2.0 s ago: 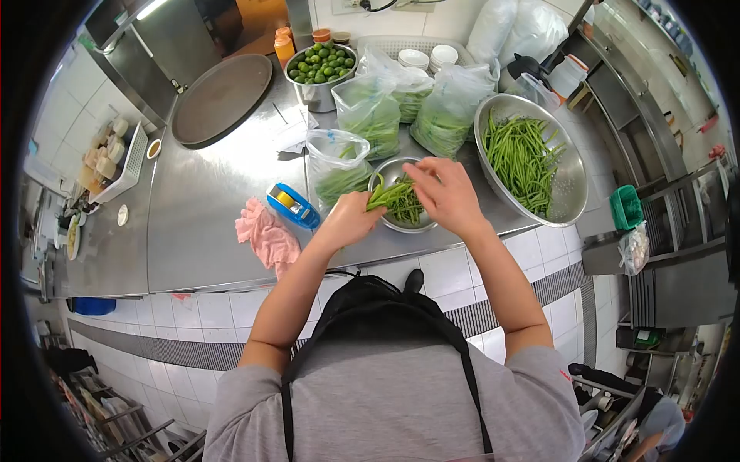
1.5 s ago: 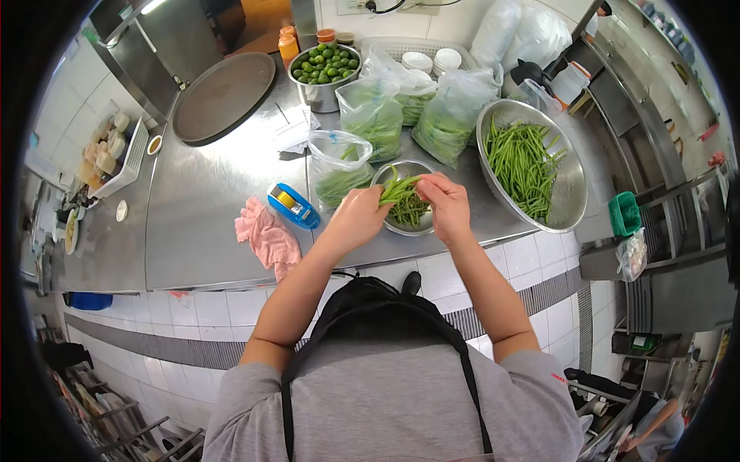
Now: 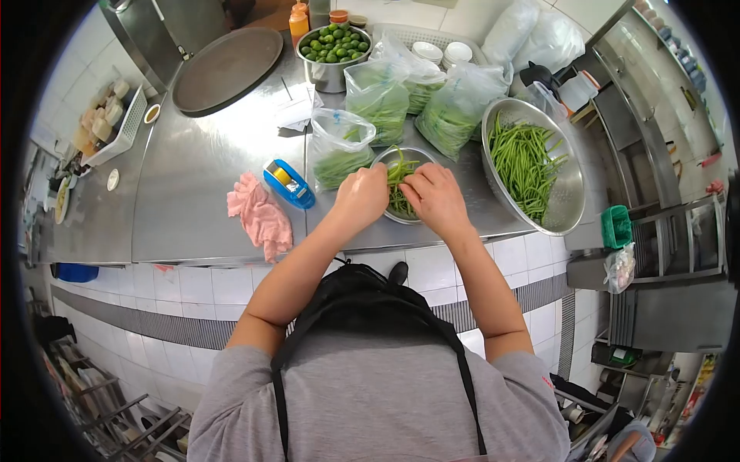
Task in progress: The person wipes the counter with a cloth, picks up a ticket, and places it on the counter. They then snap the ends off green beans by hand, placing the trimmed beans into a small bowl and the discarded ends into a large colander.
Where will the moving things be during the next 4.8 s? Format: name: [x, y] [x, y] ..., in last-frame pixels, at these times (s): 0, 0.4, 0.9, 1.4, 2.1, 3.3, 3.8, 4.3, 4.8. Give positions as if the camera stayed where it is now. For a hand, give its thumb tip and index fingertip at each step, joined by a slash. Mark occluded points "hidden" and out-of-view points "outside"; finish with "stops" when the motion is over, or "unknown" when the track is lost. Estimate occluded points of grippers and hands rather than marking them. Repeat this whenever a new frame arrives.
bunch of green beans: [394, 176] [399, 175] [391, 182] [390, 188] [384, 186] [390, 187] [371, 177] stops
left hand: [381, 180]/[376, 178] [383, 185]/[380, 180] [372, 186]/[370, 186] [369, 191]/[365, 187] [364, 193]/[362, 188] [393, 197]/[394, 203] [380, 161]/[382, 149] [374, 158]/[371, 144] [382, 167]/[381, 154]
right hand: [406, 185]/[407, 176] [405, 188]/[405, 187] [422, 188]/[419, 175] [422, 193]/[408, 179] [434, 168]/[436, 160] [431, 166]/[434, 160] [415, 180]/[402, 175] [416, 203]/[411, 201] [407, 182]/[408, 180]

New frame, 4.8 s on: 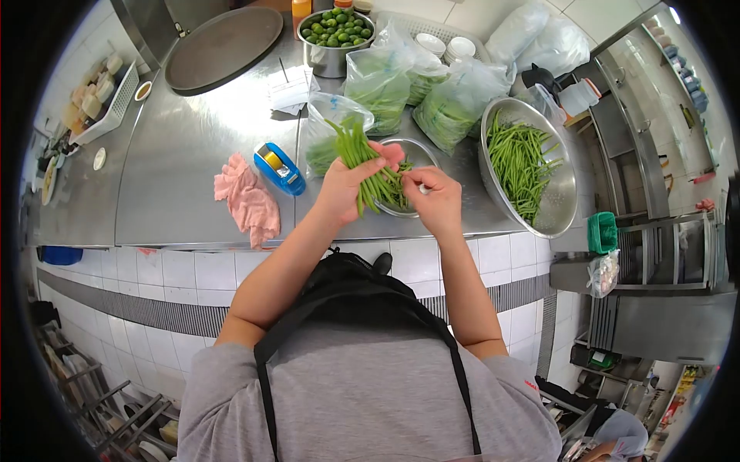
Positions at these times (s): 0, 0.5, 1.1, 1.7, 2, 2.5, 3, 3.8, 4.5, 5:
bunch of green beans: [364, 165] [357, 168] [375, 161] [377, 151] [381, 150] [372, 148] [384, 143] [386, 143] stops
left hand: [381, 158]/[380, 144] [364, 148]/[361, 141] [385, 146]/[380, 138] [387, 133]/[383, 127] [389, 133]/[385, 126] [385, 134]/[380, 128] [396, 136]/[395, 126] [398, 131]/[400, 121] [403, 134]/[402, 123] [391, 130]/[393, 120]
right hand: [405, 175]/[405, 173] [420, 172]/[419, 164] [430, 163]/[426, 169] [426, 160]/[420, 162] [402, 187]/[401, 191] [428, 159]/[425, 160] [423, 149]/[421, 150] [415, 160]/[416, 152] [417, 162]/[412, 162] [419, 159]/[420, 154]

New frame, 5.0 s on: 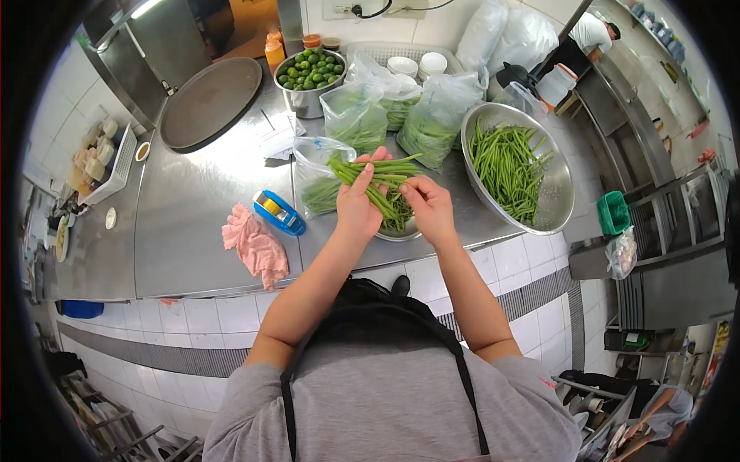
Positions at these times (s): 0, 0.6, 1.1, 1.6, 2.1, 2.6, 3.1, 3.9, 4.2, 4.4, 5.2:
bunch of green beans: [371, 177] [358, 188] [367, 190] [353, 182] [359, 185] [362, 187] [361, 176] [370, 180] [361, 183] [364, 180] [369, 182]
left hand: [369, 163]/[369, 153] [353, 174]/[353, 164] [370, 169]/[371, 162] [339, 161]/[345, 147] [350, 162]/[356, 148] [346, 169]/[355, 155] [351, 158]/[360, 145] [360, 163]/[368, 153] [349, 165]/[356, 154] [353, 161]/[359, 151] [360, 164]/[370, 157]
right hand: [401, 185]/[402, 179] [437, 167]/[434, 163] [396, 184]/[396, 184] [411, 198]/[412, 196] [388, 205]/[386, 201] [425, 172]/[417, 176] [392, 197]/[392, 193] [407, 179]/[405, 183] [420, 183]/[425, 175] [404, 196]/[401, 189] [381, 203]/[380, 204]

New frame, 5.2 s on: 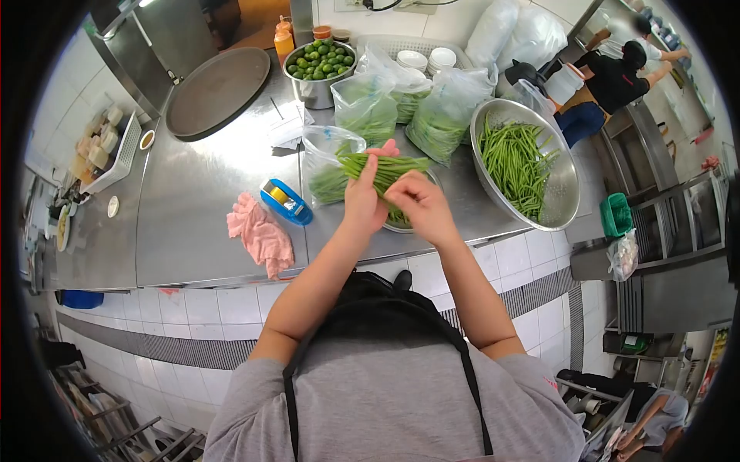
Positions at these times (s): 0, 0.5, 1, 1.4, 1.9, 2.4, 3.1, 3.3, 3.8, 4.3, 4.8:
bunch of green beans: [380, 171] [367, 157] [363, 172] [368, 177] [355, 182] [353, 178] [367, 180] [366, 184] [396, 167] [405, 178] [365, 114]
left hand: [372, 153]/[381, 147] [352, 140]/[362, 131] [347, 154]/[356, 146] [356, 157]/[365, 147] [337, 161]/[347, 148] [336, 157]/[345, 146] [347, 158]/[357, 149] [340, 158]/[348, 149] [397, 176]/[386, 157] [350, 180]/[364, 174] [305, 130]/[304, 124]
right hand: [392, 192]/[391, 193] [391, 201]/[391, 200] [421, 176]/[418, 174] [422, 172]/[419, 163] [410, 192]/[416, 193] [413, 184]/[413, 178] [390, 197]/[386, 196] [412, 189]/[407, 193] [398, 186]/[390, 172] [427, 143]/[408, 149] [365, 88]/[356, 98]

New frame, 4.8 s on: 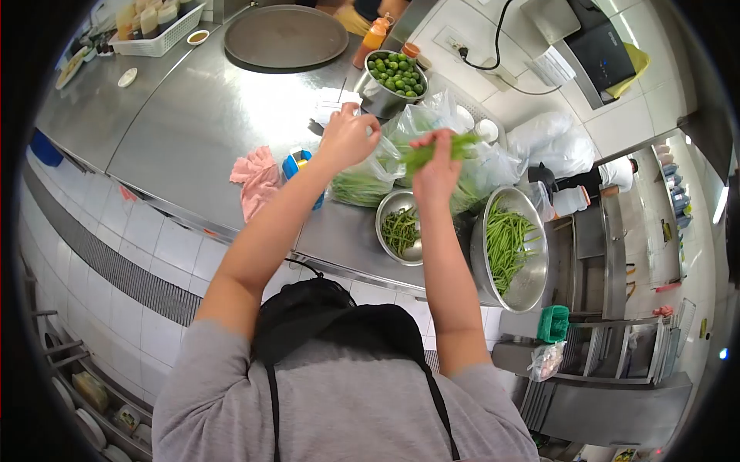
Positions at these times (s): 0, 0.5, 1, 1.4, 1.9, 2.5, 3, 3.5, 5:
bunch of green beans: [439, 151] [425, 156] [410, 160] [399, 164] hidden hidden hidden hidden hidden
small clear plastic bag of green beans: [367, 171] [368, 161] [375, 160] stops
left hand: [371, 129]/[371, 123] [366, 140]/[380, 125] [388, 128]/[388, 123] [457, 226]/[460, 224] [509, 231]/[507, 226] [531, 232]/[524, 232] [525, 242]/[514, 246] [518, 251]/[509, 246] [505, 247]/[493, 235]
right hand: [451, 131]/[439, 134] [374, 159]/[369, 155] [498, 175]/[498, 175] [524, 255]/[526, 252] [526, 236]/[524, 234] [544, 239]/[541, 235] [547, 251]/[551, 247] [540, 245]/[538, 239] [551, 252]/[549, 252]

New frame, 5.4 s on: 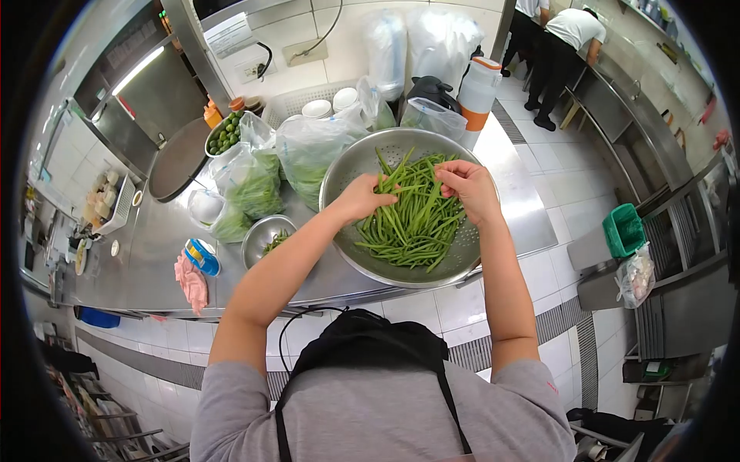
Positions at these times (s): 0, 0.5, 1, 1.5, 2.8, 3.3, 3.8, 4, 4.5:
bunch of green beans: [387, 185] [396, 185] [396, 181] [401, 182] [404, 188] [396, 186] [379, 165] [358, 165] [325, 196]
left hand: [396, 197]/[397, 188] [401, 199]/[402, 191] [401, 180]/[404, 183] [396, 185]/[402, 181] [423, 185]/[429, 159] [388, 204]/[386, 194] [398, 177]/[395, 173] [386, 165]/[382, 164] [337, 176]/[347, 174]
right hand: [439, 169]/[437, 167] [411, 178]/[411, 173] [416, 173]/[413, 170] [431, 159]/[426, 155] [422, 177]/[417, 173] [420, 194]/[413, 189] [425, 208]/[424, 203] [423, 160]/[425, 158] [361, 205]/[359, 207]

